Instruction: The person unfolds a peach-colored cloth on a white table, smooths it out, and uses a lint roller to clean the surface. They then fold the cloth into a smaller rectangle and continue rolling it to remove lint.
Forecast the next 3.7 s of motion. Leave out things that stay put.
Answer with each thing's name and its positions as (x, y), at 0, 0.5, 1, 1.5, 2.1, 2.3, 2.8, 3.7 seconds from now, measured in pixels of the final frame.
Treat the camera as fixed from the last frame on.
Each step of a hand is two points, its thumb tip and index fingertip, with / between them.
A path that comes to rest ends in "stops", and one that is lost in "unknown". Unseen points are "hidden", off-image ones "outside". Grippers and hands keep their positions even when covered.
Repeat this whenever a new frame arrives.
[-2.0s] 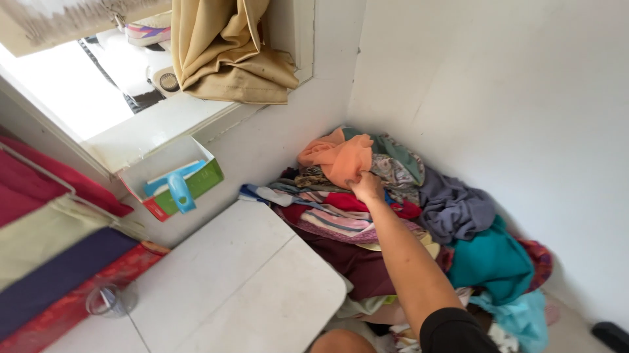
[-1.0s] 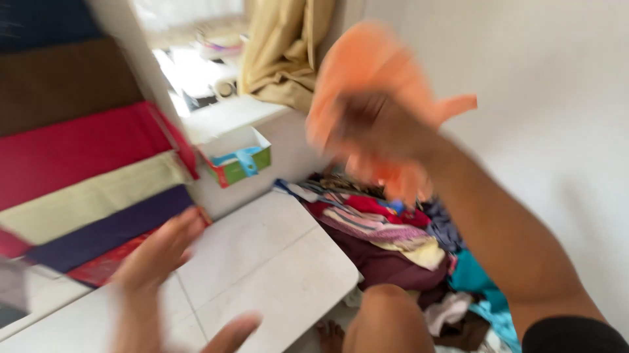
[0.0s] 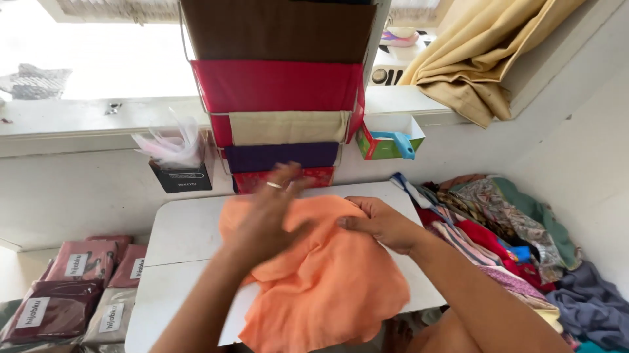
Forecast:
peach-colored cloth: (319, 275) (313, 256) (308, 257) (310, 255) (312, 249) (308, 249) (328, 240) (349, 250)
left hand: (303, 220)/(309, 175) (306, 188)/(298, 198) (330, 213)/(315, 190) (298, 203)/(309, 194) (275, 189)/(282, 182) (261, 190)/(267, 188) (232, 197)/(239, 191) (158, 213)/(169, 211)
right hand: (333, 221)/(329, 216) (324, 215)/(318, 179) (319, 191)/(332, 206) (339, 207)/(341, 210) (343, 189)/(327, 187) (337, 200)/(339, 218) (419, 203)/(435, 218) (463, 170)/(465, 181)

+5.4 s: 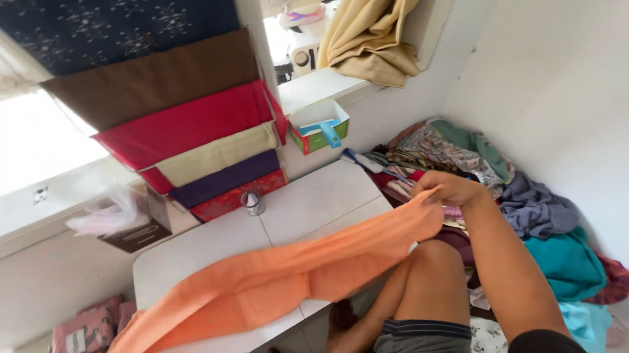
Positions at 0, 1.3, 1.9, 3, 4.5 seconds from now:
peach-colored cloth: (290, 275) (259, 294) (258, 294) (253, 299) (199, 341)
left hand: outside/(212, 277) (299, 306)/(290, 293) (296, 308)/(282, 299) (309, 320)/(294, 313) outside
right hand: (418, 198)/(413, 200) (309, 299)/(307, 293) (311, 298)/(310, 298) (321, 295)/(310, 311) (321, 272)/(312, 261)

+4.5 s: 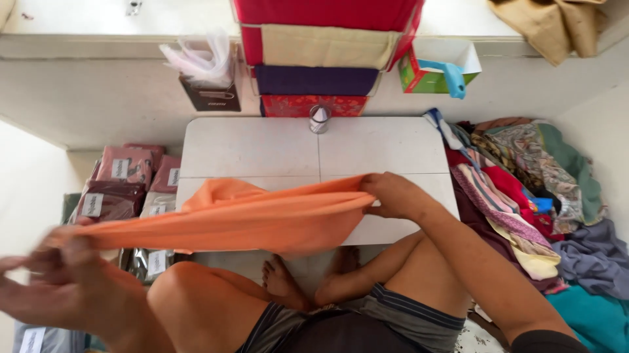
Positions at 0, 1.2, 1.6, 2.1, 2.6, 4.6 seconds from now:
peach-colored cloth: (246, 218) (315, 163) (297, 163) (276, 169) (287, 172) (324, 118)
left hand: (70, 233)/(30, 261) (159, 110)/(131, 112) (147, 105)/(121, 106) (122, 104)/(127, 117) (114, 111)/(117, 116) (96, 129)/(76, 135)
right hand: (366, 213)/(361, 200) (449, 149)/(447, 142) (452, 176)/(441, 173) (407, 211)/(424, 203) (440, 199)/(446, 186) (585, 128)/(595, 124)

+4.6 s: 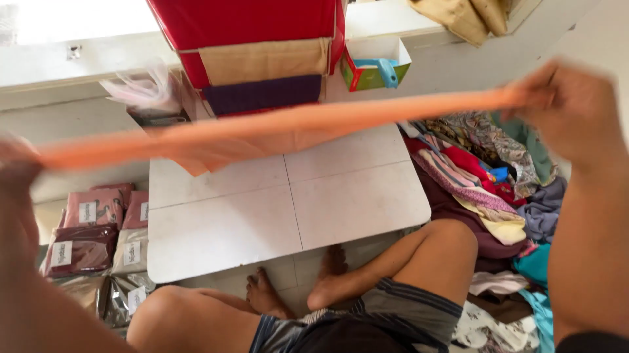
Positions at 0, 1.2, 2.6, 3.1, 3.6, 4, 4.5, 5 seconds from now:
peach-colored cloth: (270, 132) (293, 211) (293, 197) (289, 193) (292, 195) (297, 193) (289, 195) (288, 199)
left hand: (49, 180)/(26, 189) (189, 183)/(191, 175) (202, 162)/(199, 153) (228, 200)/(237, 189) (232, 208)/(238, 192) (238, 209)/(238, 187) (249, 232)/(237, 204) (236, 228)/(222, 195)
right hand: (507, 104)/(514, 99) (376, 169)/(376, 165) (372, 150)/(391, 136) (382, 208)/(384, 209) (382, 217)/(383, 214) (390, 222)/(400, 204) (328, 204)/(335, 174) (332, 187)/(338, 158)

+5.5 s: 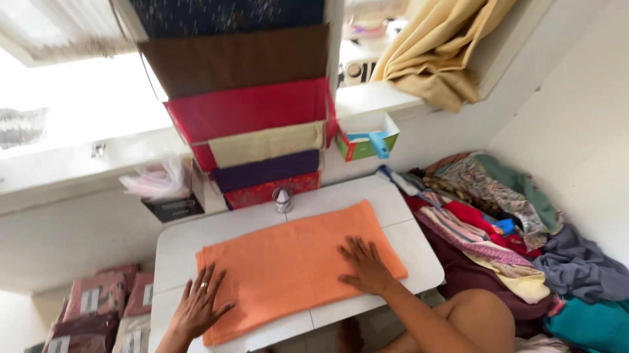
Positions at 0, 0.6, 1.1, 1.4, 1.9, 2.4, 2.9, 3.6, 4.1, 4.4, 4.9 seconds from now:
blue lint roller: (374, 140) (371, 134) (381, 196) (377, 259) (376, 271) (370, 265) (367, 257) (362, 211) (374, 235) (364, 216) (374, 252)
left hand: (233, 307)/(223, 269) (198, 322)/(190, 301) (193, 348)/(186, 331) outside/(211, 343) (214, 346)/(205, 324) (261, 291)/(256, 268) (271, 308)/(261, 280) (253, 310)/(232, 286) (252, 310)/(232, 287) (251, 309)/(231, 287) (245, 311)/(225, 290)
right hand: (341, 273)/(341, 244) (380, 141)/(387, 121) (418, 218)/(409, 190) (410, 270)/(397, 252) (404, 279)/(390, 262) (387, 277)/(383, 261) (385, 278)/(381, 263) (371, 224)/(370, 212) (380, 244)/(379, 232) (370, 233)/(371, 218) (380, 270)/(382, 254)

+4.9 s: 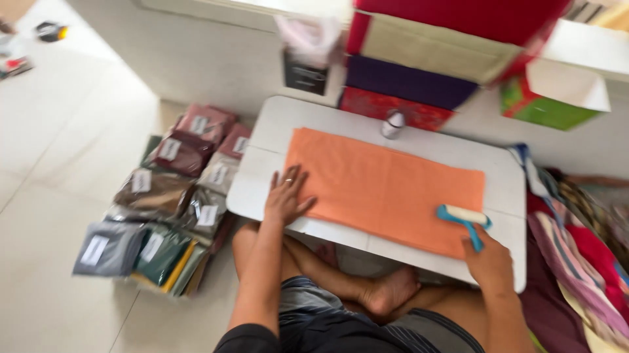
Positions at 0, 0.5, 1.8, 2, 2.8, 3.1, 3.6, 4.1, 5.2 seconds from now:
blue lint roller: (465, 220) (461, 219) (470, 179) (465, 221) (473, 186) (472, 245) (402, 219) (320, 199) (430, 230)
left hand: (315, 198)/(306, 172) (315, 198)/(305, 170) (320, 200)/(311, 172) (320, 199)/(310, 172) (319, 197)/(309, 171) (304, 192)/(301, 172) (293, 194)/(292, 171) (280, 184)/(283, 169) (291, 190)/(297, 177)
right hand: (465, 238)/(474, 225) (463, 235)/(473, 223) (471, 197)/(476, 185) (468, 229)/(473, 220) (470, 210)/(478, 196) (481, 263)/(482, 247) (427, 226)/(414, 215) (339, 204)/(326, 196) (463, 245)/(447, 229)

